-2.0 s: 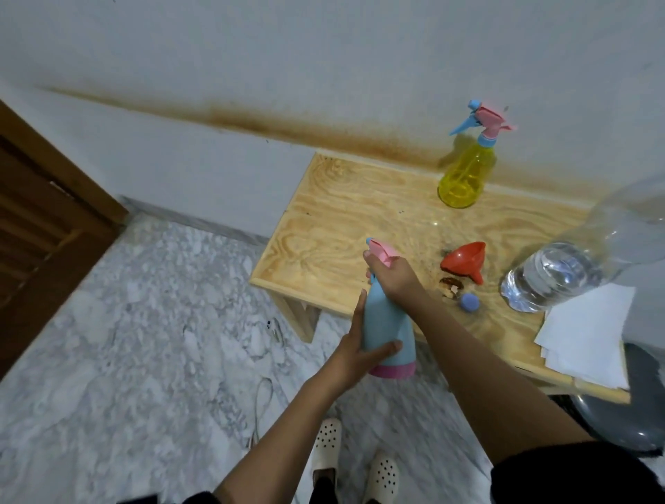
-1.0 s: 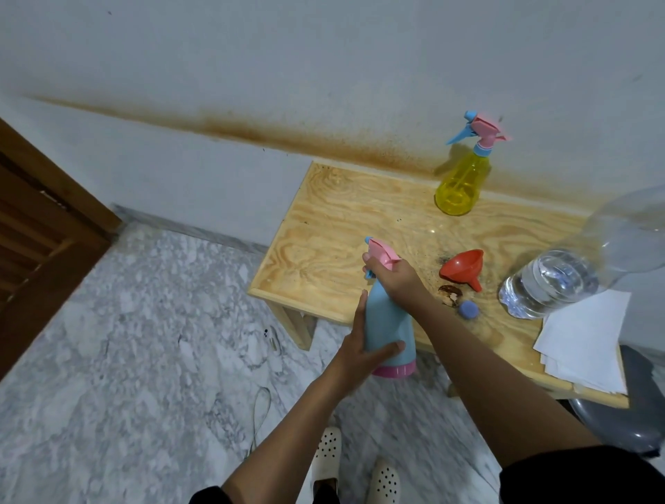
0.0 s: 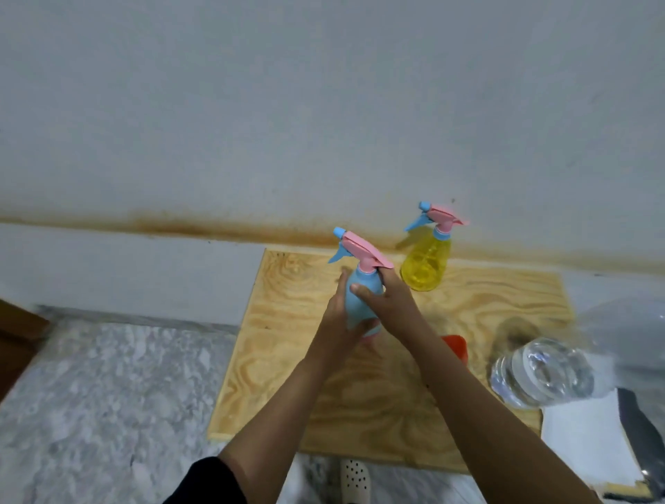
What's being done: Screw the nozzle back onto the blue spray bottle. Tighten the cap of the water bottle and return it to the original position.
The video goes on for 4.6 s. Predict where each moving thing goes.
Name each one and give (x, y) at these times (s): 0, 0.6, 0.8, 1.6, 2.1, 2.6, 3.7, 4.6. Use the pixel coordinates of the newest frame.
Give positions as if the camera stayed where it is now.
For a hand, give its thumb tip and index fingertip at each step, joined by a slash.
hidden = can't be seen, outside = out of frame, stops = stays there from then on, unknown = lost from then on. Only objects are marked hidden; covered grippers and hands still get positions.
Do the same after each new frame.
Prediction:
blue spray bottle with pink nozzle: (363, 291) (361, 263) (363, 259) (365, 254) stops
blue bottle cap: (463, 412) (463, 412) (463, 412) (463, 412) hidden hidden (477, 433) outside
left hand: (378, 321)/(344, 273) (370, 285)/(343, 247) (373, 277)/(348, 240) (365, 268)/(350, 242) (360, 269)/(350, 242) (365, 264)/(358, 248) outside/(664, 293) (664, 368)/(659, 290)
right hand: (353, 283)/(362, 263) (355, 252)/(360, 232) (362, 250)/(367, 233) (368, 255)/(380, 234) (367, 259)/(381, 237) (389, 276)/(396, 257) (480, 438)/(475, 424) outside

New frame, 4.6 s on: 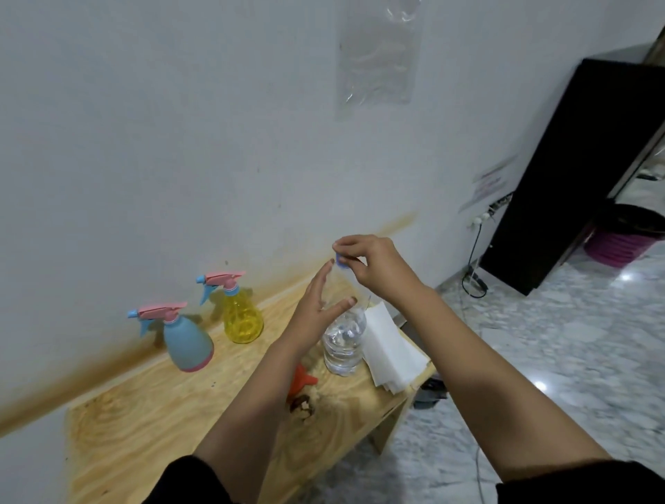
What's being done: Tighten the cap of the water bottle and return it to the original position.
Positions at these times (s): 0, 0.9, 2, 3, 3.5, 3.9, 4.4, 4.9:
clear plastic water bottle: (344, 317) (345, 311) (348, 313) (338, 305) (326, 298) (321, 254) (327, 240) (320, 230)
blue bottle cap: (342, 258) (345, 253) (352, 257) (336, 255) (314, 244) (314, 201) (324, 195) (318, 188)
red funnel: (301, 380) (301, 380) (301, 380) (301, 378) (288, 352) (293, 320) (295, 301) (295, 301)
left hand: (355, 296)/(333, 258) (355, 296)/(334, 260) (362, 299)/(331, 263) (297, 373)/(294, 350) (297, 342)/(277, 337) (296, 308)/(283, 300) (296, 296)/(282, 286) (300, 301)/(282, 294)
right hand: (344, 255)/(335, 248) (331, 263)/(339, 245) (336, 261)/(347, 263) (332, 344)/(348, 300) (324, 337)/(337, 292) (311, 288)/(328, 253) (316, 268)/(332, 244) (312, 264)/(324, 234)

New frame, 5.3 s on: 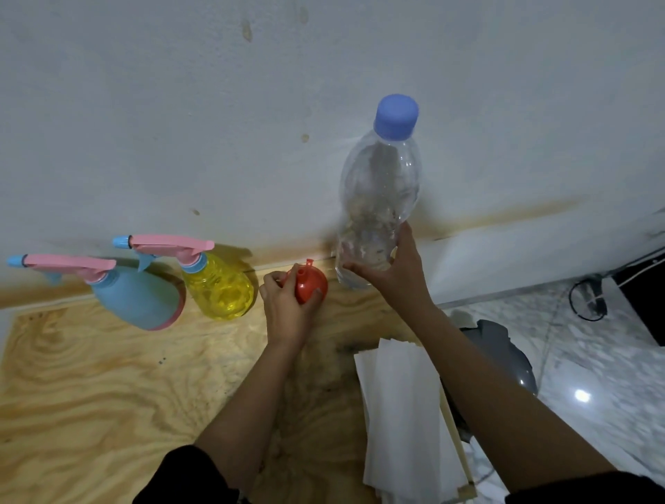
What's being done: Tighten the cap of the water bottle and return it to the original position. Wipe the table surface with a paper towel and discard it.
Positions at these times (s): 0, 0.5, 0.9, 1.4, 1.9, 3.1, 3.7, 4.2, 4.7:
white paper towel sheet: (405, 418) (405, 418) (406, 417) (402, 416) (400, 424) outside outside (98, 488) (82, 435)
left hand: (320, 287)/(295, 263) (320, 292)/(285, 275) (386, 345)/(376, 338) (376, 346)/(377, 343) (395, 340)/(398, 346) (191, 471)/(192, 481) outside (36, 501)/(37, 492) (21, 452)/(28, 442)
right hand: (342, 260)/(382, 214) (386, 280)/(401, 251) (424, 364)/(434, 369) (420, 361)/(424, 365) (405, 350)/(408, 334) (280, 432)/(279, 419) outside (142, 421)/(143, 418) (111, 370)/(110, 366)

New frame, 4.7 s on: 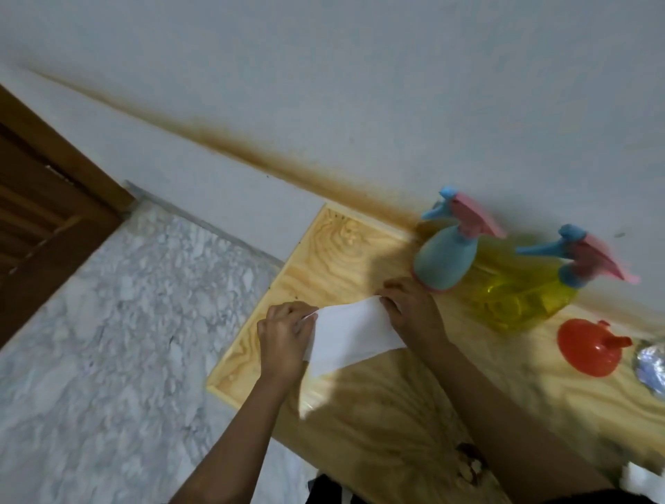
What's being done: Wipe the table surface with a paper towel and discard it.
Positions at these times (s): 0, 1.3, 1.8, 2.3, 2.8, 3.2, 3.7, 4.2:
white paper towel sheet: (351, 335) (327, 304) (313, 289) (301, 310) (310, 339) (346, 391) outside outside
left hand: (311, 315)/(315, 311) (305, 319)/(288, 286) (278, 332)/(259, 304) (266, 348)/(244, 318) (263, 356)/(243, 325) (281, 374)/(260, 338) (327, 425)/(316, 376) (414, 501)/(426, 451)
right hand: (387, 299)/(381, 293) (319, 283)/(344, 254) (291, 271)/(314, 239) (277, 304)/(279, 273) (299, 349)/(284, 325) (337, 402)/(318, 373) outside/(403, 470) outside

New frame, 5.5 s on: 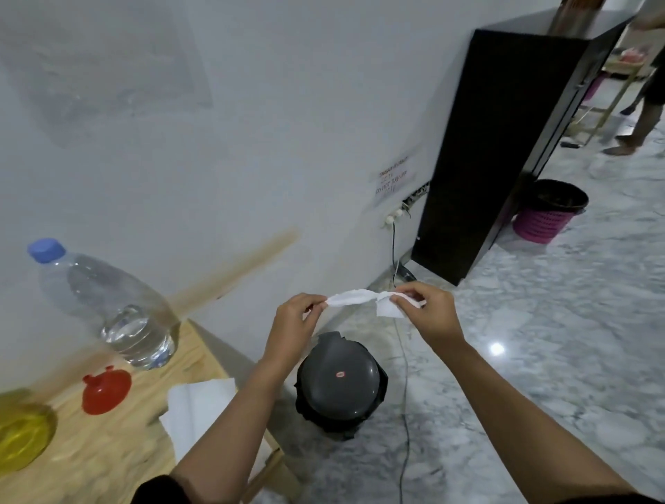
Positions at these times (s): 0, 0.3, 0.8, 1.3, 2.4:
white paper towel sheet: (364, 300) (359, 284) (344, 271) (346, 317) (345, 368)
left hand: (323, 302)/(328, 298) (320, 284)/(325, 282) (315, 270)/(319, 269) (319, 316)/(322, 316) (340, 363)/(331, 355)
right hand: (392, 298)/(390, 293) (382, 284)/(381, 283) (370, 273)/(369, 274) (368, 311)/(368, 313) (362, 372)/(357, 360)

